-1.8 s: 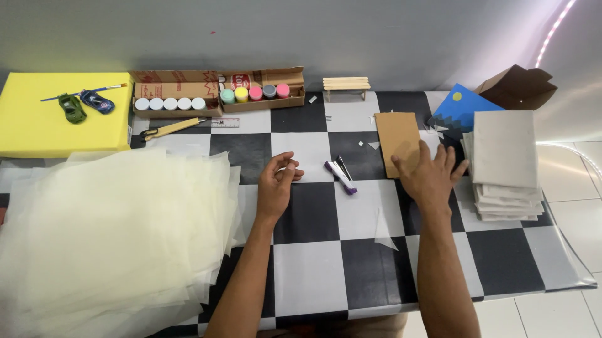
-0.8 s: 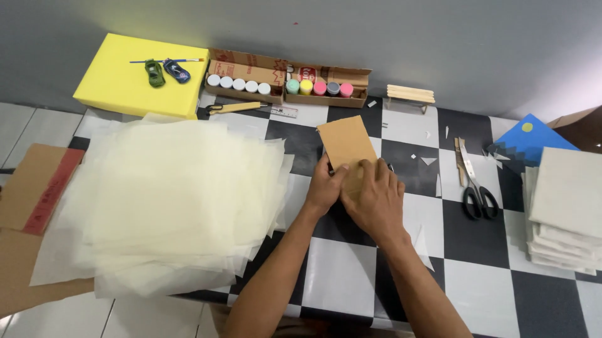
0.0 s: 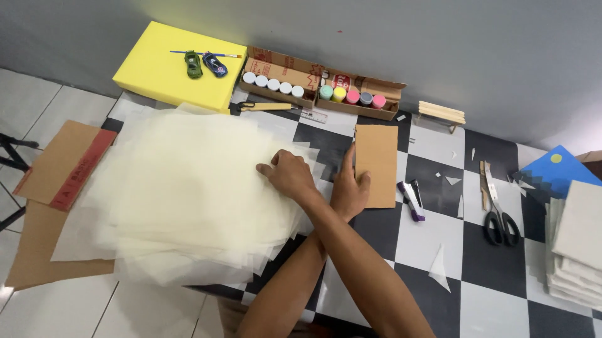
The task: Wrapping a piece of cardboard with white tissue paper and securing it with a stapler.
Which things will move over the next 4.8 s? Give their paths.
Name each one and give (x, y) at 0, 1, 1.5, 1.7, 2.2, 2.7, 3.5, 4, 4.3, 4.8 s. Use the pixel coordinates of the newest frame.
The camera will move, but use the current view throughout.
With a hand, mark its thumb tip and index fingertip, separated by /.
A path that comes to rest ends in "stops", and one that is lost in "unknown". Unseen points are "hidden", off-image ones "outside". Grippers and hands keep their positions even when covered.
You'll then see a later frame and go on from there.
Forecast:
brown cardboard rectangle: (375, 166) (376, 164) (376, 164) (376, 164) (374, 164) (369, 144) (375, 150) (409, 151) (391, 146) (386, 161)
white tissue paper sheet: (198, 188) (200, 178) (190, 177) (193, 177) (236, 150) (372, 135) (377, 141) (414, 141) (373, 136) (389, 164)
left hand: (363, 172)/(353, 142) (363, 169)/(353, 141) (362, 170)/(352, 142) (363, 171)/(353, 142) (362, 169)/(351, 143) (357, 159)/(348, 144) (358, 157)/(359, 157) (372, 165)/(336, 136) (372, 182)/(380, 147) (375, 166)/(369, 144)
right hand: (263, 167)/(275, 163) (257, 149)/(259, 151) (239, 158)/(237, 125) (252, 166)/(250, 138) (259, 126)/(253, 72) (425, 159)/(437, 155) (428, 163)/(427, 163) (420, 169)/(426, 166) (382, 178)/(389, 165) (446, 175)/(439, 161)

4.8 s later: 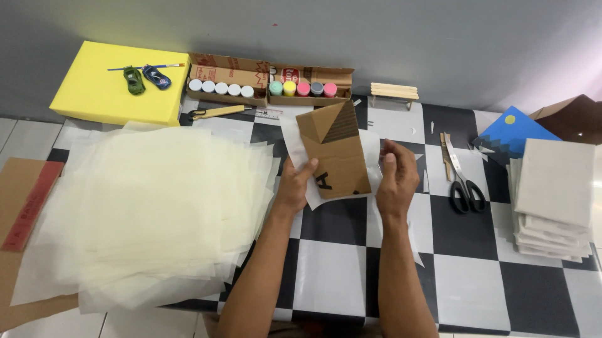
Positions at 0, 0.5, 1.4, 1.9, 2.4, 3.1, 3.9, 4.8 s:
brown cardboard rectangle: (334, 150) (336, 168) (333, 165) (332, 163) stops
white tissue paper sheet: (333, 154) (336, 168) (332, 163) (332, 162) (332, 164) (333, 163) (332, 162) (332, 155)
left hand: (323, 157)/(316, 136) (317, 169)/(289, 131) (331, 171)/(321, 151) (325, 175)/(322, 154) (325, 174)/(322, 154) (326, 173)/(322, 154) (326, 173)/(321, 155) (330, 192)/(324, 186)
right hand: (392, 156)/(385, 143) (369, 161)/(389, 148) (362, 182)/(356, 164) (363, 182)/(356, 163) (341, 215)/(338, 206) (341, 214)/(340, 211) (340, 212)/(340, 212) (345, 185)/(339, 179)

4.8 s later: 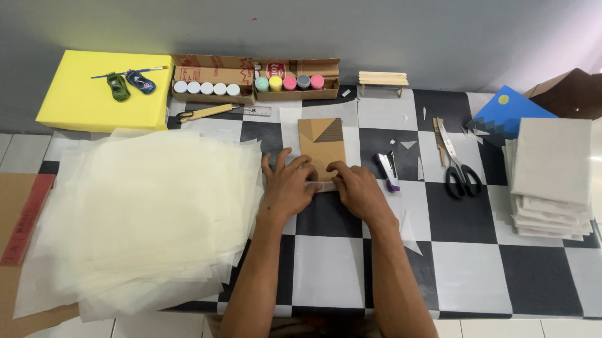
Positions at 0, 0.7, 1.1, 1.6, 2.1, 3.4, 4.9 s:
brown cardboard rectangle: (323, 154) (322, 154) (322, 153) (322, 152) (323, 147) (321, 123) (302, 111)
white tissue paper sheet: (321, 149) (320, 148) (320, 148) (320, 146) (321, 141) (324, 147) (307, 143)
left hand: (321, 187)/(315, 181) (314, 179)/(312, 179) (314, 177)/(313, 177) (313, 173)/(312, 175) (305, 150)/(278, 134) (310, 158)/(271, 126) (294, 150)/(266, 124)
right hand: (336, 179)/(330, 173) (342, 183)/(340, 170) (340, 192)/(336, 181) (332, 189)/(332, 184) (333, 180)/(334, 176) (393, 153)/(397, 149) (372, 168)/(394, 160)

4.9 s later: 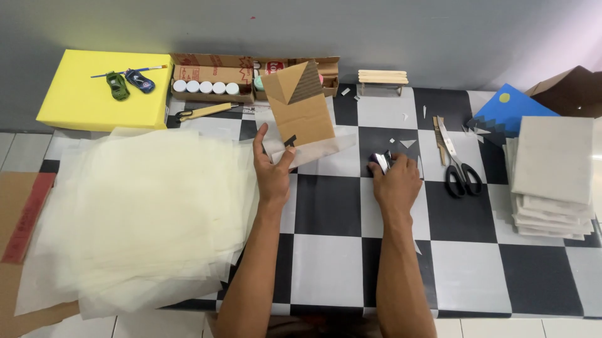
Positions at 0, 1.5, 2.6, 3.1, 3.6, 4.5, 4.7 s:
brown cardboard rectangle: (300, 109) (293, 107) (302, 110) (319, 117) (319, 118) (306, 112) (315, 117)
white tissue paper sheet: (305, 141) (301, 139) (309, 143) (321, 148) (322, 147) (314, 145) (320, 149)
purple and white stapler: (385, 166) (337, 187) (332, 179) (334, 180) (335, 178) (381, 159) (389, 165)
left hand: (292, 148)/(264, 122) (291, 149)/(264, 126) (296, 151)/(271, 126) (310, 157)/(290, 129) (312, 159)/(291, 131) (299, 153)/(275, 128) (302, 154)/(276, 127)
right hand: (371, 166)/(394, 158) (330, 168)/(336, 161) (331, 163)/(322, 159) (329, 157)/(322, 170) (327, 156)/(324, 174) (369, 155)/(377, 151) (378, 159)/(398, 152)

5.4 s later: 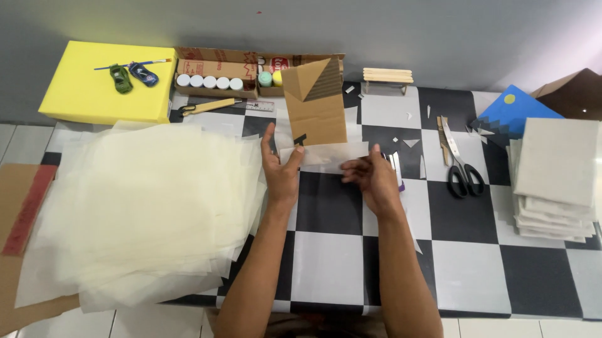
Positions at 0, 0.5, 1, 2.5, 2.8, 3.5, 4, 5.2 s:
brown cardboard rectangle: (315, 109) (354, 148) (369, 138) (333, 160) (328, 168) (326, 170) (354, 124) (313, 113)
white tissue paper sheet: (320, 145) (353, 154) (363, 144) (332, 161) (328, 169) (326, 171) (353, 119) (312, 110)
left hand: (302, 148)/(271, 121) (323, 166)/(297, 115) (325, 161)/(323, 145) (305, 169)/(303, 145) (301, 175)/(304, 149) (296, 175)/(301, 147) (284, 152)/(338, 144) (321, 153)/(314, 154)
right hand: (377, 145)/(357, 161) (398, 137)/(371, 134) (386, 143)/(395, 142) (376, 159)/(369, 155) (361, 169)/(365, 169) (350, 176)/(356, 172) (363, 148)/(370, 148) (386, 153)/(389, 145)

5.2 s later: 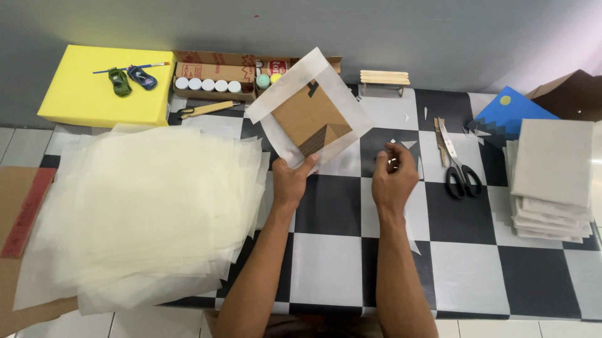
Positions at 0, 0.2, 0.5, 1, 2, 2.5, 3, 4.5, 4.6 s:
brown cardboard rectangle: (310, 115) (300, 113) (301, 115) (310, 117) (325, 123) (325, 124) (320, 120) (344, 138) (345, 146)
white tissue paper sheet: (309, 112) (298, 110) (299, 111) (309, 113) (325, 121) (325, 121) (320, 117) (344, 136) (345, 145)
purple and white stapler: (391, 166) (388, 167) (383, 165) (341, 171) (343, 173) (344, 173) (342, 173) hidden hidden
left hand: (318, 155)/(312, 156) (310, 149)/(303, 150) (311, 151)/(306, 153) (317, 152)/(310, 151) (328, 160)/(322, 158) (327, 160)/(322, 155) (322, 158)/(317, 154) (327, 163)/(333, 150) (255, 152)/(310, 142)
right hand: (383, 154)/(387, 146) (377, 164)/(404, 158) (371, 166)/(387, 159) (339, 165)/(332, 162) (337, 159)/(336, 178) (338, 158)/(338, 178) (336, 160)/(330, 174) (383, 149)/(378, 145) (386, 150)/(382, 146)

